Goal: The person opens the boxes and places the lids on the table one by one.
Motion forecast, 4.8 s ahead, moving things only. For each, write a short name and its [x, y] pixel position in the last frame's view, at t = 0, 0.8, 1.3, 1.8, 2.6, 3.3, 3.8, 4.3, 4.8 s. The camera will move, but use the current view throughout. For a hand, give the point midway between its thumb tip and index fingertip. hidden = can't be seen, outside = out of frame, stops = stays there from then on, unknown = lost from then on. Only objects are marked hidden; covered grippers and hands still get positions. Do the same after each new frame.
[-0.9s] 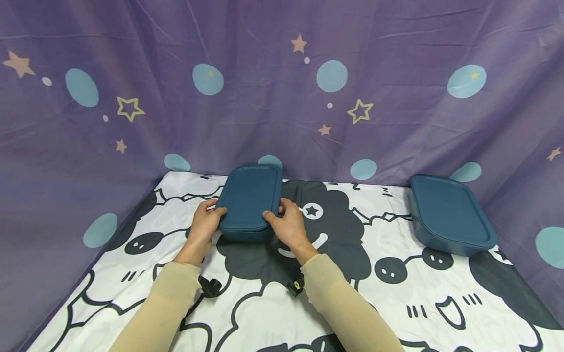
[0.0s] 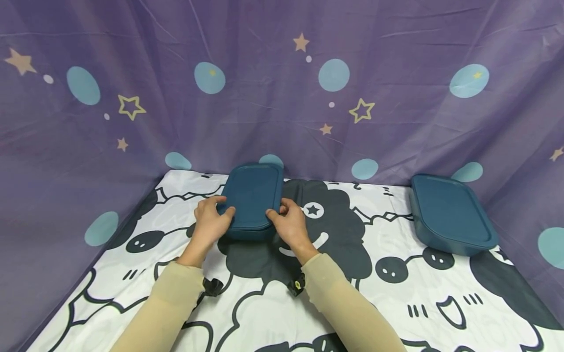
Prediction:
left hand: [222, 203] [239, 207] [247, 217] [245, 222] [242, 227] stops

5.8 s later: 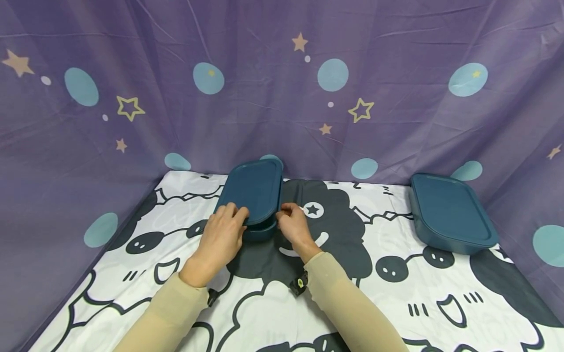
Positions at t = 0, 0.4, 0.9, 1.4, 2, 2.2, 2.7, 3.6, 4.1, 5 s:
dark teal plastic box lid: [251, 192] [251, 191] [251, 190] [250, 189] [250, 187] [249, 187] [249, 185] [248, 181] [246, 178] [243, 173]
left hand: [239, 222] [240, 221] [239, 219] [237, 218] [233, 218] [232, 217] [231, 217] [228, 211] [225, 209] [220, 203]

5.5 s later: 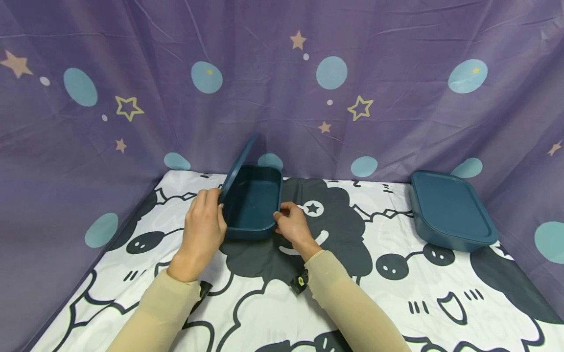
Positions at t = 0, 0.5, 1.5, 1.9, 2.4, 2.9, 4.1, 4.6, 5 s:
dark teal plastic box lid: [236, 169] [229, 168] [219, 169] [216, 170] [212, 171] [206, 173] [193, 178] [190, 182] [189, 184]
left hand: [214, 199] [207, 196] [195, 194] [192, 194] [189, 196] [181, 199] [169, 207] [168, 212] [167, 213]

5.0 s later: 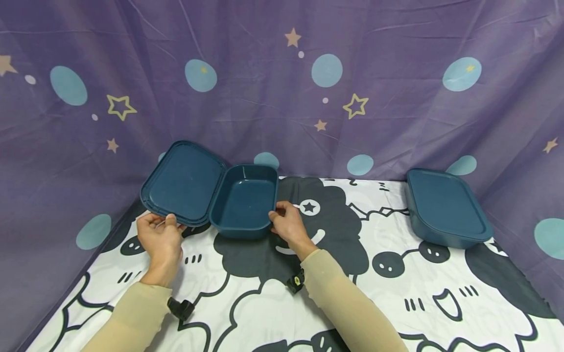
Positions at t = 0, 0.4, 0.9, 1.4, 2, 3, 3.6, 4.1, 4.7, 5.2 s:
dark teal plastic box lid: [183, 184] [183, 187] [181, 191] [181, 194] [181, 197] [180, 199] [181, 202] [180, 205] stops
left hand: [161, 214] [161, 217] [159, 220] [161, 221] [160, 224] [156, 227] [151, 231] [144, 232] [143, 234] [143, 236]

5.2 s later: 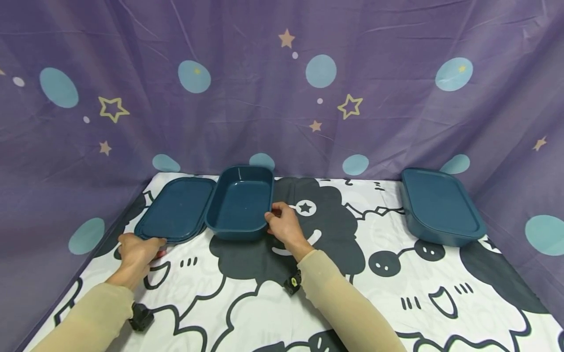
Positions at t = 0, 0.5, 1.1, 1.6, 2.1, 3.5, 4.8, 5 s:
left hand: [137, 240] [137, 243] [136, 243] [140, 228] [173, 208] [273, 196] [338, 208] [347, 209]
right hand: [262, 210] [261, 210] [262, 210] [264, 207] [274, 202] [338, 196] [406, 198] [417, 199]

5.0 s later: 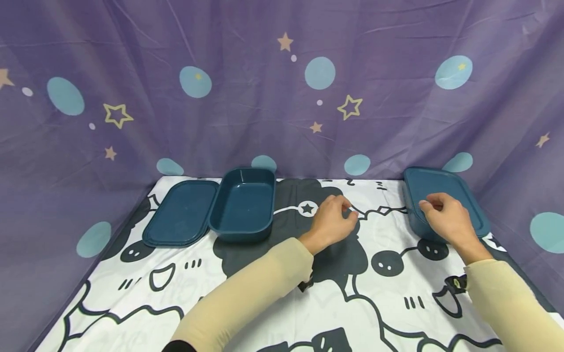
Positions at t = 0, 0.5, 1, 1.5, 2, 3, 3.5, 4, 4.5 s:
left hand: [348, 209] [370, 210] [384, 215] [395, 213] [405, 212] [419, 220] [419, 219] [416, 219] [410, 215]
right hand: [419, 198] [445, 203] [462, 206] [475, 210] [479, 216] [482, 220] [481, 220] stops

